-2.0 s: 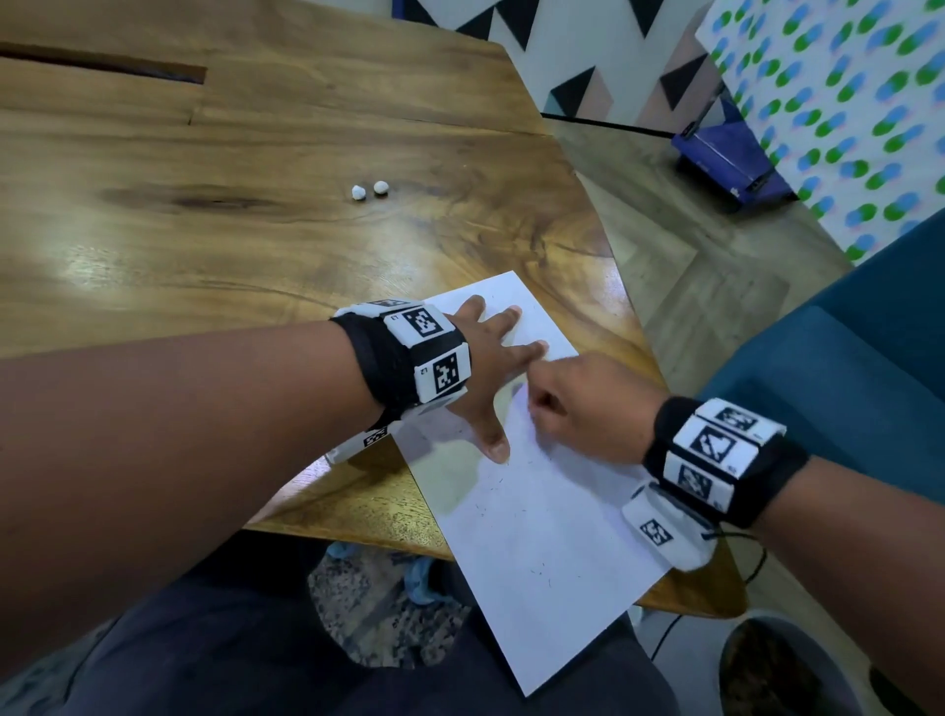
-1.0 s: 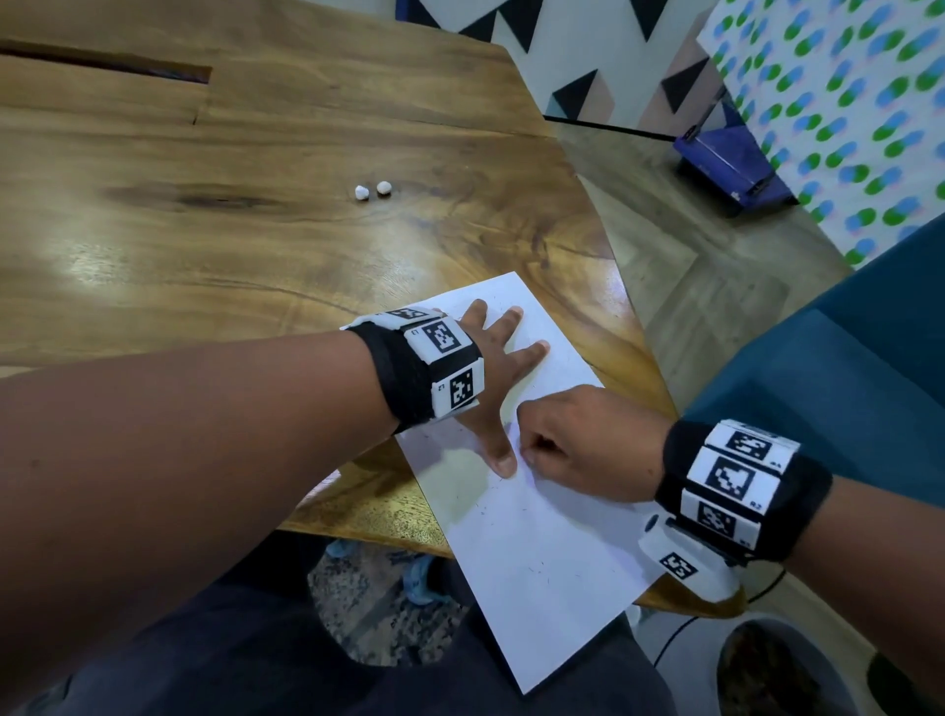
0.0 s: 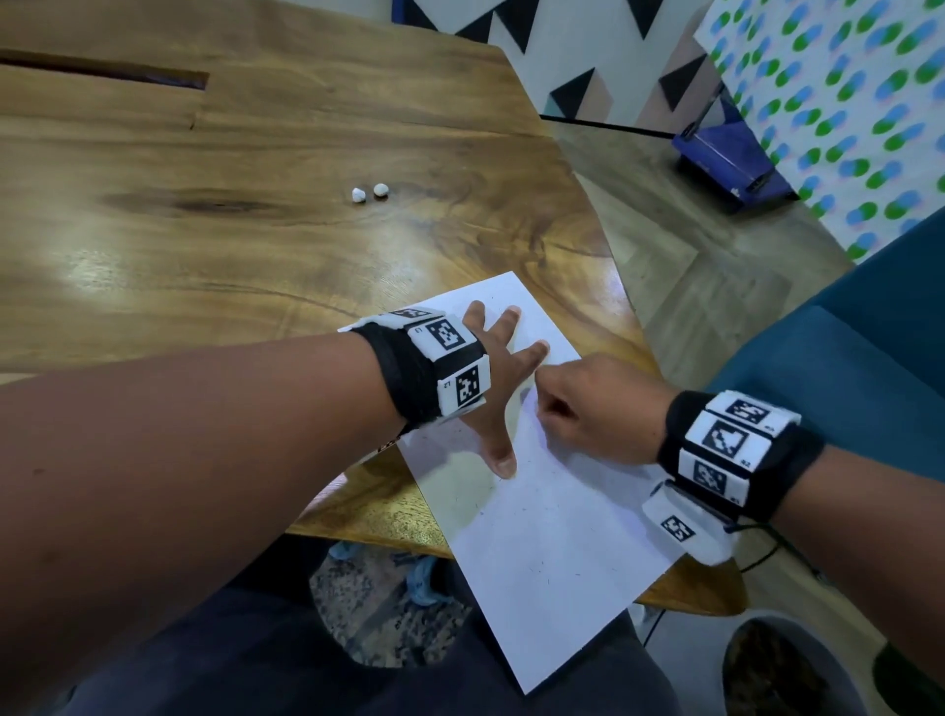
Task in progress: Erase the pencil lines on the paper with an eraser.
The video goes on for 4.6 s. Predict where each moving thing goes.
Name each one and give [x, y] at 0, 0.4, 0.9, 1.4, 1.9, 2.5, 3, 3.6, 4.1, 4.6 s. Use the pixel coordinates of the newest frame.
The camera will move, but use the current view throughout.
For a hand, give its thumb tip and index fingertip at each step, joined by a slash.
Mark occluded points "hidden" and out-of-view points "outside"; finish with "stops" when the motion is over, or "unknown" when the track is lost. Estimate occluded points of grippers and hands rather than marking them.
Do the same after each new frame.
left hand: [503, 472]/[541, 338] [505, 471]/[542, 335] [506, 472]/[542, 337] [532, 455]/[531, 356] [533, 450]/[534, 331] [534, 451]/[532, 331] [534, 449]/[559, 345] [531, 461]/[554, 352] [532, 470]/[557, 348] [533, 468]/[559, 347]
right hand: [550, 407]/[563, 409] [566, 366]/[572, 371] [564, 361]/[570, 367] [562, 371]/[568, 377] [567, 379]/[574, 387] [560, 380]/[565, 387] [586, 405]/[592, 415] [582, 418]/[591, 424] [553, 438]/[563, 443] [548, 422]/[559, 430]

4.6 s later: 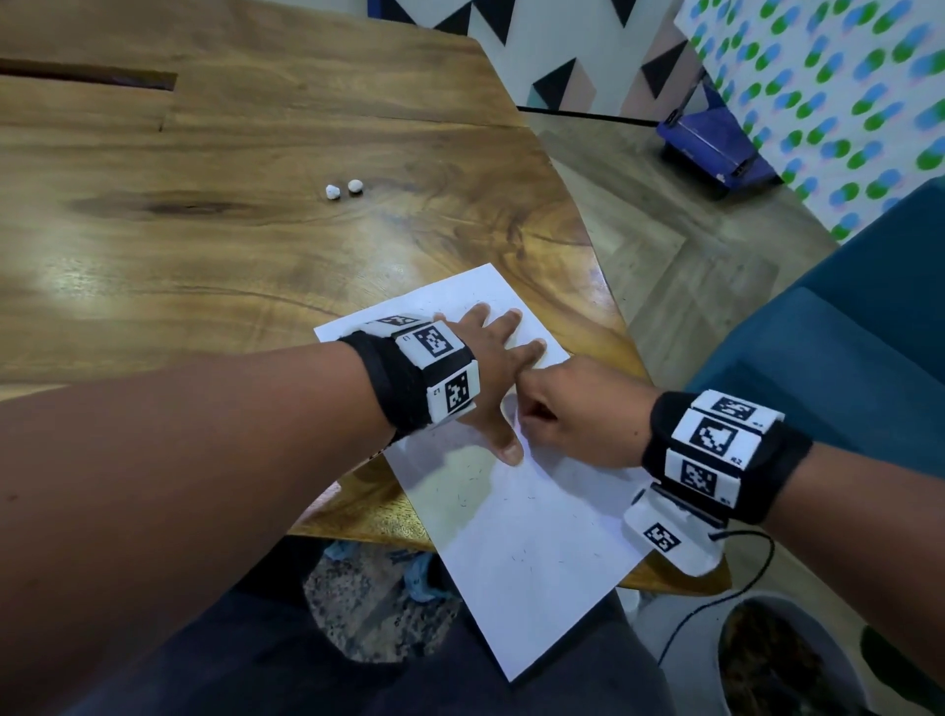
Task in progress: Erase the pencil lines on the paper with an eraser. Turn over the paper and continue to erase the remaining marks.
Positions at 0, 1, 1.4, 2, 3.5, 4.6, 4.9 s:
white sheet of paper: [503, 455] [503, 455] [503, 455] [503, 455] [482, 367] [490, 378] [488, 383]
left hand: [515, 458]/[539, 337] [546, 468]/[545, 345] [543, 470]/[553, 344] [543, 469]/[555, 343] [493, 432]/[504, 314] [423, 332]/[378, 308] [411, 317]/[411, 246]
right hand: [527, 412]/[538, 419] [580, 408]/[588, 412] [578, 366]/[586, 372] [580, 376]/[588, 382] [519, 344]/[523, 351] [565, 322]/[564, 316] [571, 323]/[572, 316]

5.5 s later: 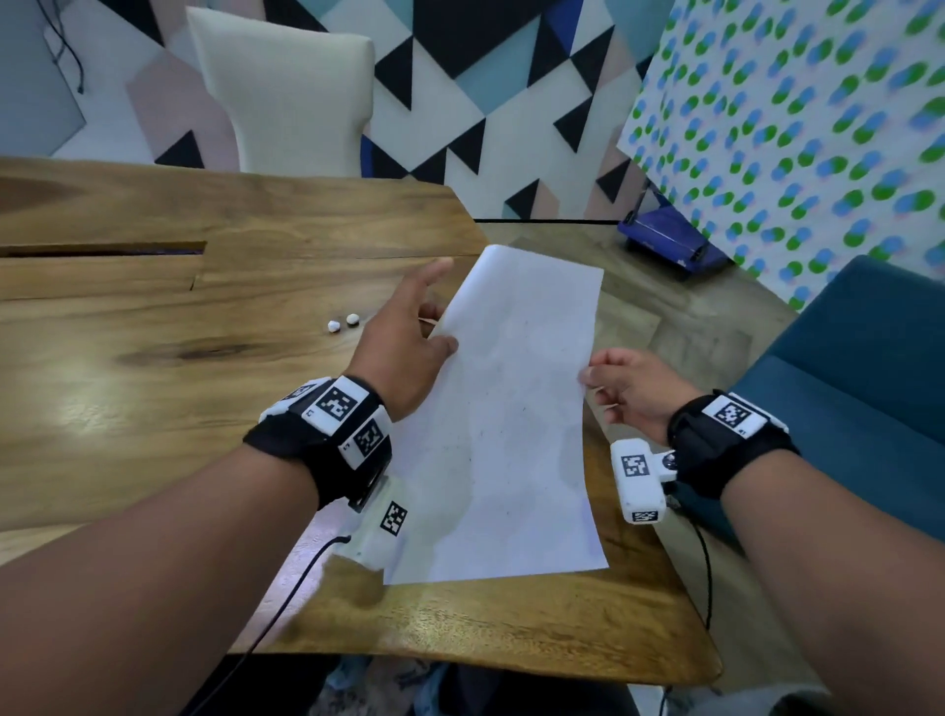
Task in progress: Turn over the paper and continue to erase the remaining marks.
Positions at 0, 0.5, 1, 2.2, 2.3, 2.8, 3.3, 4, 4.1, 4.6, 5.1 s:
white sheet of paper: [506, 416] [582, 303] [585, 294] [475, 501] stops
left hand: [449, 340]/[447, 261] [499, 303]/[503, 307] [489, 319]/[495, 323] [388, 515]/[393, 409] [392, 539]/[402, 415] [388, 548]/[401, 419] stops
right hand: [578, 380]/[586, 375] [684, 316]/[708, 323] [691, 331]/[718, 343] [450, 432]/[448, 434] [424, 439]/[423, 443] [397, 498]/[401, 504] [397, 493]/[405, 497] [409, 469]/[413, 467] [403, 502]/[419, 499] [403, 507]/[417, 505] [386, 486]/[385, 493]

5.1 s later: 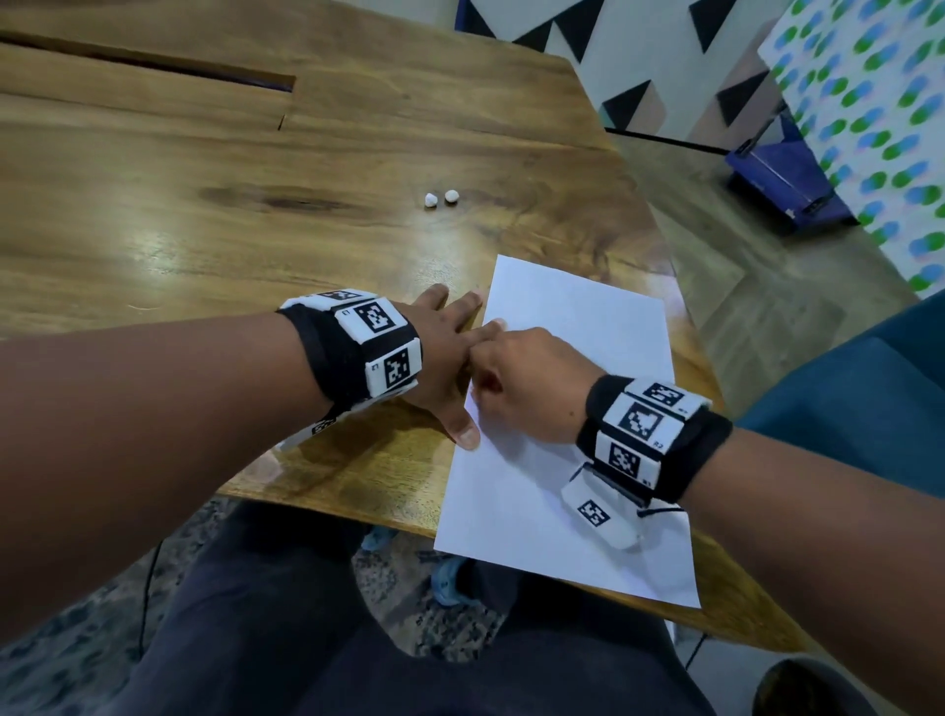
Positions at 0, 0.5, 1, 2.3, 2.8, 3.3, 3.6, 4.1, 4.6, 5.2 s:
white sheet of paper: [573, 421] [582, 429] [590, 441] [588, 437] [588, 437] [579, 410] [583, 383] [578, 389] stops
left hand: [473, 446]/[498, 324] [486, 458]/[490, 346] [501, 401]/[482, 310] [491, 418]/[495, 302] [493, 418]/[493, 308] [491, 378]/[493, 275] [492, 429]/[499, 338] [474, 467]/[509, 345] stops
right hand: [482, 383]/[478, 389] [607, 337]/[600, 346] [573, 338]/[569, 347] [522, 353]/[536, 359] [503, 338]/[502, 335] [548, 406]/[548, 412] [545, 364]/[544, 372] [516, 418]/[534, 424] [523, 401]/[534, 407] [517, 384]/[524, 389]

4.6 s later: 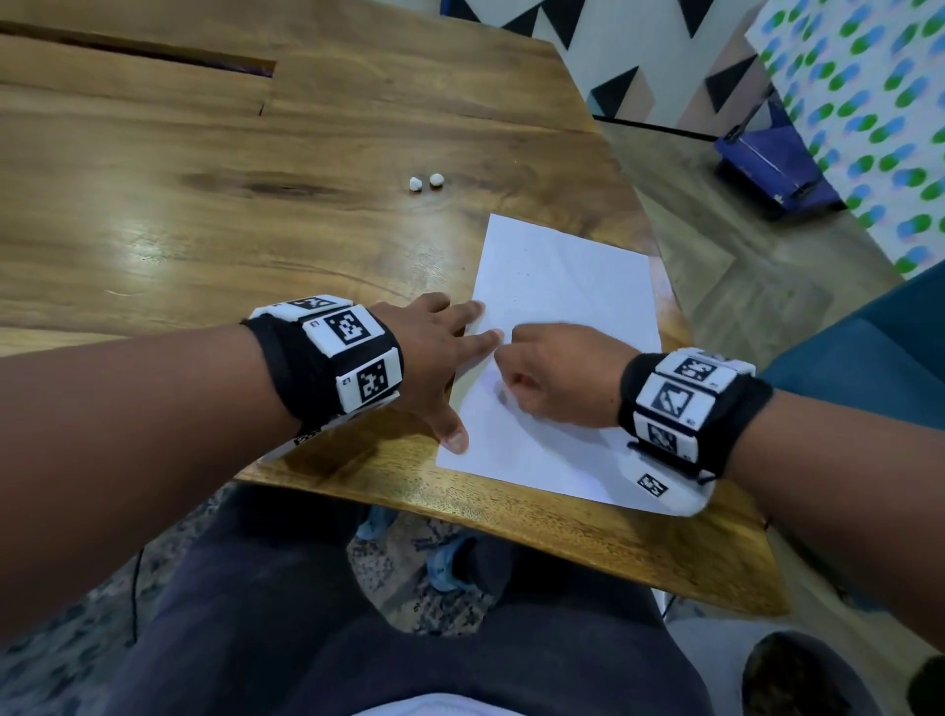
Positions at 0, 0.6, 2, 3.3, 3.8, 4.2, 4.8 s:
left hand: [460, 444]/[495, 327] [460, 447]/[496, 332] [462, 445]/[486, 320] [507, 449]/[520, 327] [504, 449]/[521, 327] [503, 451]/[526, 332] [505, 454]/[536, 350]
right hand: [511, 380]/[522, 385] [505, 363]/[512, 368] [475, 416]/[489, 417] [580, 346]/[574, 357] [559, 337]/[555, 350] [568, 347]/[564, 358] [604, 388]/[612, 401]

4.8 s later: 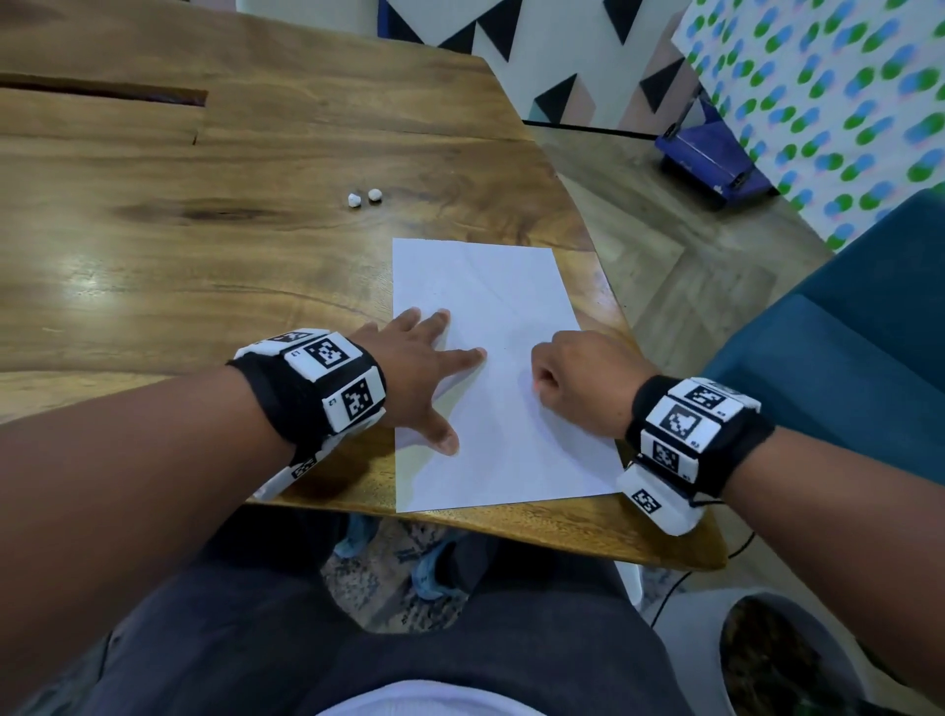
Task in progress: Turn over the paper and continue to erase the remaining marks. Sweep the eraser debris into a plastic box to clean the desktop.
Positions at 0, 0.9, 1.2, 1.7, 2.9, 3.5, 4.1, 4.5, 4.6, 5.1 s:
white sheet of paper: [490, 368] [490, 368] [490, 368] [494, 363] [681, 119] [655, 166] [500, 370] [466, 431] [460, 417] [317, 345]
small orange eraser: hidden hidden hidden [643, 306] hidden hidden hidden [598, 346] [580, 346] [406, 346]
left hand: [456, 449]/[480, 348] [471, 483]/[491, 354] [471, 480]/[491, 354] [438, 322]/[412, 298] [524, 141]/[517, 142] [510, 187]/[507, 201] [392, 320]/[390, 327] [364, 361]/[362, 366] [358, 356]/[355, 363] [211, 317]/[206, 317]
right hand: [544, 377]/[552, 389] [509, 426]/[520, 430] [506, 421]/[516, 427] [646, 301]/[641, 295] [760, 197]/[822, 193] [725, 248]/[765, 253] [603, 351]/[624, 351] [601, 353]/[590, 348] [583, 348]/[575, 349] [402, 353]/[404, 351]

